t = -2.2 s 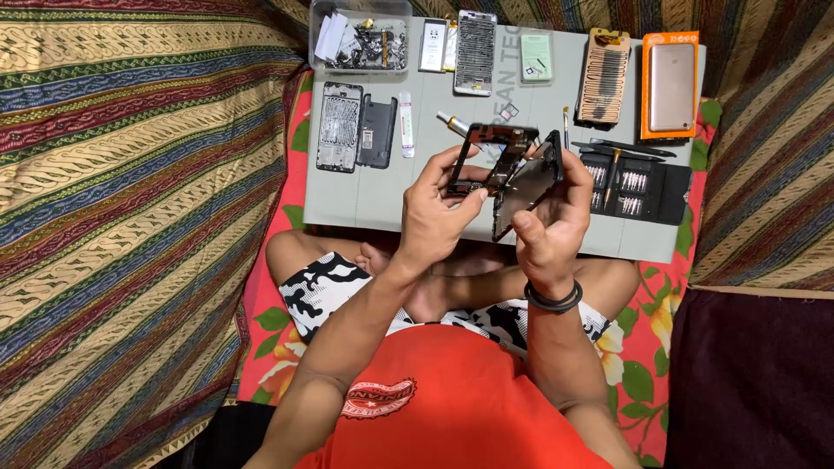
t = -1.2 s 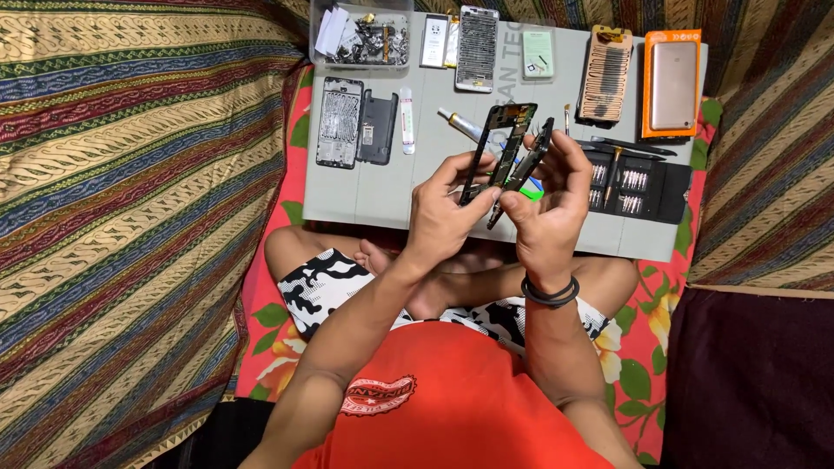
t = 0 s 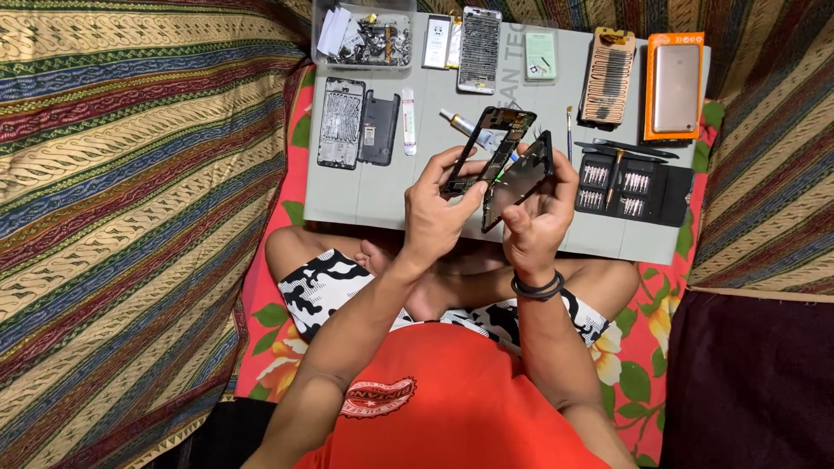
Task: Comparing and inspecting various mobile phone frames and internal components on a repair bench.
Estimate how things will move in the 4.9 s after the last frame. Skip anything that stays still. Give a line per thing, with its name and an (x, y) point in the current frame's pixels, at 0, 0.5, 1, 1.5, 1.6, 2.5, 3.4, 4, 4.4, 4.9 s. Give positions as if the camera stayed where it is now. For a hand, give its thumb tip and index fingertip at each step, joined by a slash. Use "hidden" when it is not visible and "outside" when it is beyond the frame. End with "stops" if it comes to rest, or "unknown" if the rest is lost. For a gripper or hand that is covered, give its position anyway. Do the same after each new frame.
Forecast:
black phone midframe: (489, 152) (490, 153) (486, 153) (485, 152) (486, 153) (483, 153) (490, 153) (482, 151) (488, 149) (505, 150)
left hand: (481, 187)/(470, 152) (481, 186)/(468, 150) (480, 186)/(469, 151) (479, 183)/(468, 151) (478, 182)/(467, 152) (480, 185)/(464, 153) (483, 191)/(482, 165) (478, 183)/(468, 164) (485, 185)/(487, 168) (493, 197)/(505, 179)
right hand: (503, 208)/(548, 149) (495, 221)/(549, 159) (491, 216)/(544, 156) (477, 220)/(534, 159) (476, 221)/(534, 160) (500, 212)/(546, 151) (521, 197)/(545, 148) (492, 203)/(532, 154) (499, 198)/(536, 147) (523, 198)/(546, 144)

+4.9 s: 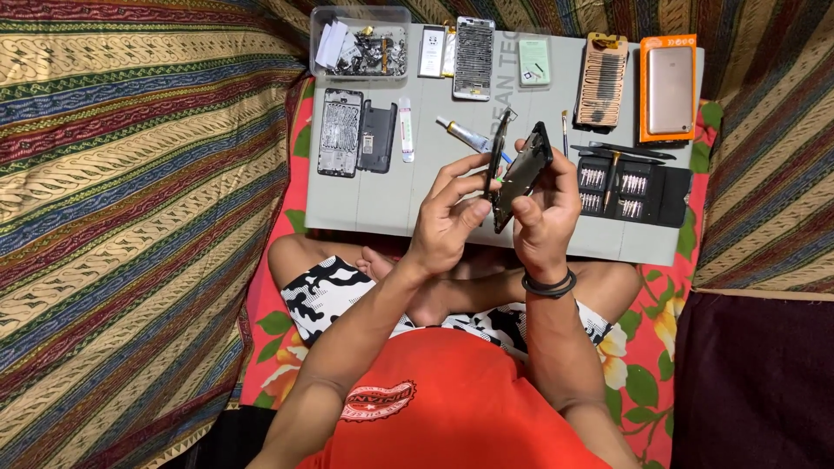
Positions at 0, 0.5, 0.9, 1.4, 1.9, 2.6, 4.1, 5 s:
black phone midframe: (496, 154) (508, 175) (511, 177) (502, 178) (503, 181) (506, 189) (523, 207) (525, 205)
black phone display assembly: (523, 176) (525, 172) (524, 175) (511, 176) (512, 178) (515, 188) (531, 204) (534, 201)
left hand: (486, 200)/(498, 182) (505, 223)/(498, 177) (507, 228)/(501, 180) (502, 229)/(496, 181) (503, 229)/(499, 179) (504, 238)/(500, 183) (518, 250)/(511, 196) (518, 247)/(512, 193)
right hand: (515, 200)/(537, 147) (506, 212)/(535, 153) (504, 218)/(534, 155) (492, 219)/(521, 159) (492, 223)/(523, 161) (498, 234)/(524, 170) (530, 253)/(538, 184) (536, 250)/(543, 179)

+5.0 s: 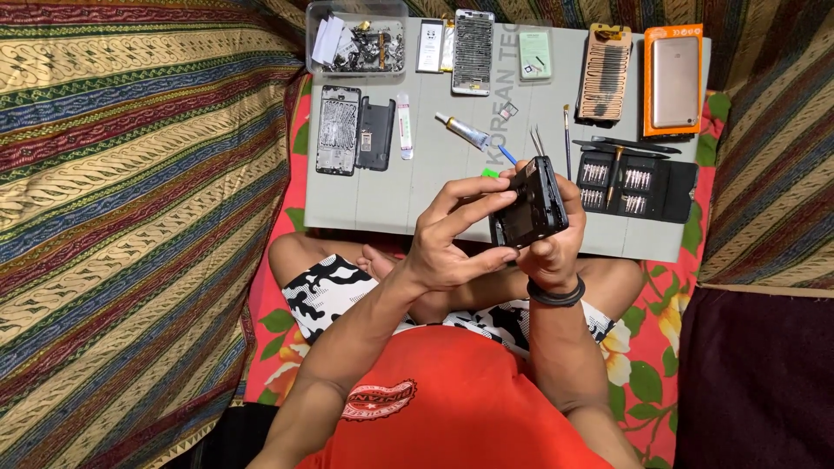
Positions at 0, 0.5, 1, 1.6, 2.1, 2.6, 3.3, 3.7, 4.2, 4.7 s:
black phone midframe: (525, 205) (527, 204) (526, 204) (527, 206) (521, 202) (507, 187) (503, 185) (491, 204) (488, 224) (491, 231)
black phone display assembly: (534, 201) (539, 200) (537, 201) (534, 204) (530, 199) (516, 184) (504, 182) (491, 200) (488, 219) (491, 226)
left hand: (518, 248)/(512, 193) (518, 250)/(512, 193) (518, 249)/(513, 195) (522, 249)/(515, 195) (517, 248)/(512, 194) (508, 237)/(501, 181) (472, 216)/(485, 179) (480, 213)/(489, 182) (490, 231)/(487, 209) (493, 241)/(493, 217)
right hand: (537, 250)/(544, 177) (550, 247)/(551, 169) (542, 248)/(549, 175) (532, 252)/(546, 179) (521, 246)/(541, 182) (497, 228)/(524, 166) (520, 191)/(538, 156) (502, 209)/(513, 189) (495, 230)/(501, 211) (496, 238)/(505, 218)

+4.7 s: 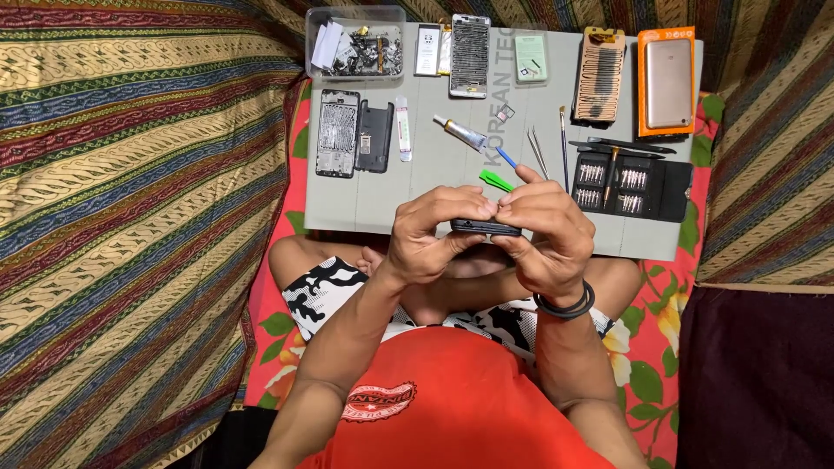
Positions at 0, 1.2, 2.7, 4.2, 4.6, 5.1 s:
black phone midframe: (486, 229) (479, 223) (465, 203) (468, 212) stops
black phone display assembly: (486, 224) (479, 218) (459, 200) (459, 209) stops
left hand: (488, 239)/(488, 215) (479, 232)/(477, 207) (469, 244)/(460, 156) (469, 258)/(459, 168) stops
right hand: (491, 236)/(500, 216) (486, 236)/(494, 207) (456, 252)/(472, 207) (453, 256)/(483, 192) stops

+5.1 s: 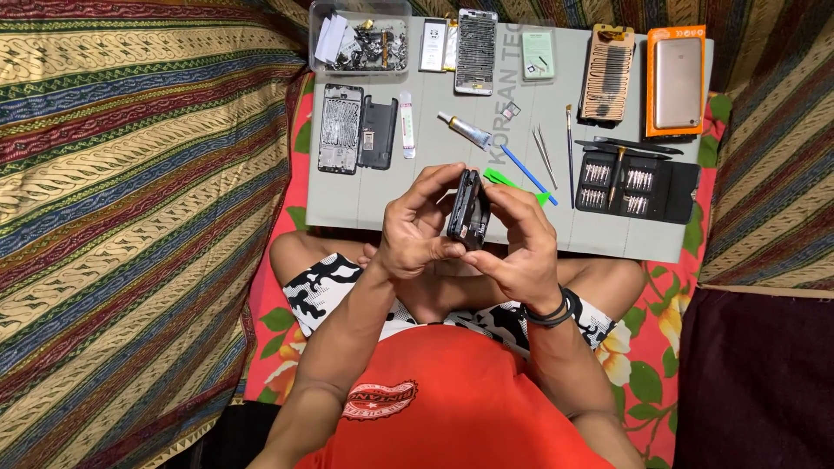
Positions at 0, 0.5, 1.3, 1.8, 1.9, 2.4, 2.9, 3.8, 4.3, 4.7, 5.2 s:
black phone display assembly: (461, 206) (465, 206) (465, 206) (465, 205) (466, 206) (467, 205) (470, 190) (482, 215) stops
left hand: (471, 255)/(463, 169) (474, 253)/(465, 168) (474, 255)/(467, 172) (474, 252)/(467, 171) (474, 253)/(466, 172) (472, 251)/(465, 174) (464, 209)/(469, 166) (474, 227)/(483, 205) (475, 227)/(481, 206) (479, 231)/(482, 208) (476, 230)/(479, 214)
right hand: (457, 253)/(488, 189) (459, 251)/(487, 188) (459, 253)/(489, 189) (461, 251)/(491, 187) (461, 251)/(491, 187) (460, 248)/(491, 189) (454, 221)/(503, 181) (500, 222)/(507, 204) (498, 223)/(501, 204) (501, 226)/(505, 209) (497, 225)/(501, 210)

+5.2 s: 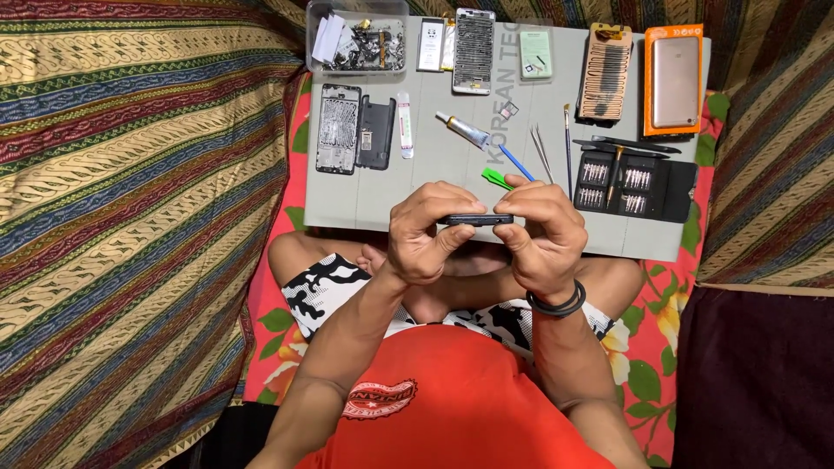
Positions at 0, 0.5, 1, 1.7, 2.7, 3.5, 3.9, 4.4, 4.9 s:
black phone midframe: (478, 221) (484, 219) (488, 222) (485, 219) (486, 227) (494, 199) (497, 212) (501, 187) (461, 177)
black phone display assembly: (478, 218) (484, 215) (488, 220) (485, 217) (486, 225) (495, 197) (498, 209) (498, 187) (460, 177)
left hand: (474, 229)/(477, 212) (489, 227)/(487, 206) (491, 229)/(489, 209) (479, 225)/(477, 205) (486, 233)/(485, 216) (513, 242)/(515, 225) (505, 242)/(487, 171) (495, 251)/(494, 190) (464, 190)/(461, 169)
right hand: (495, 224)/(499, 209) (492, 220)/(499, 206) (496, 223)/(502, 209) (492, 223)/(499, 209) (492, 229)/(494, 212) (519, 249)/(520, 163) (548, 244)/(512, 162) (476, 227)/(500, 152) (485, 228)/(490, 178)

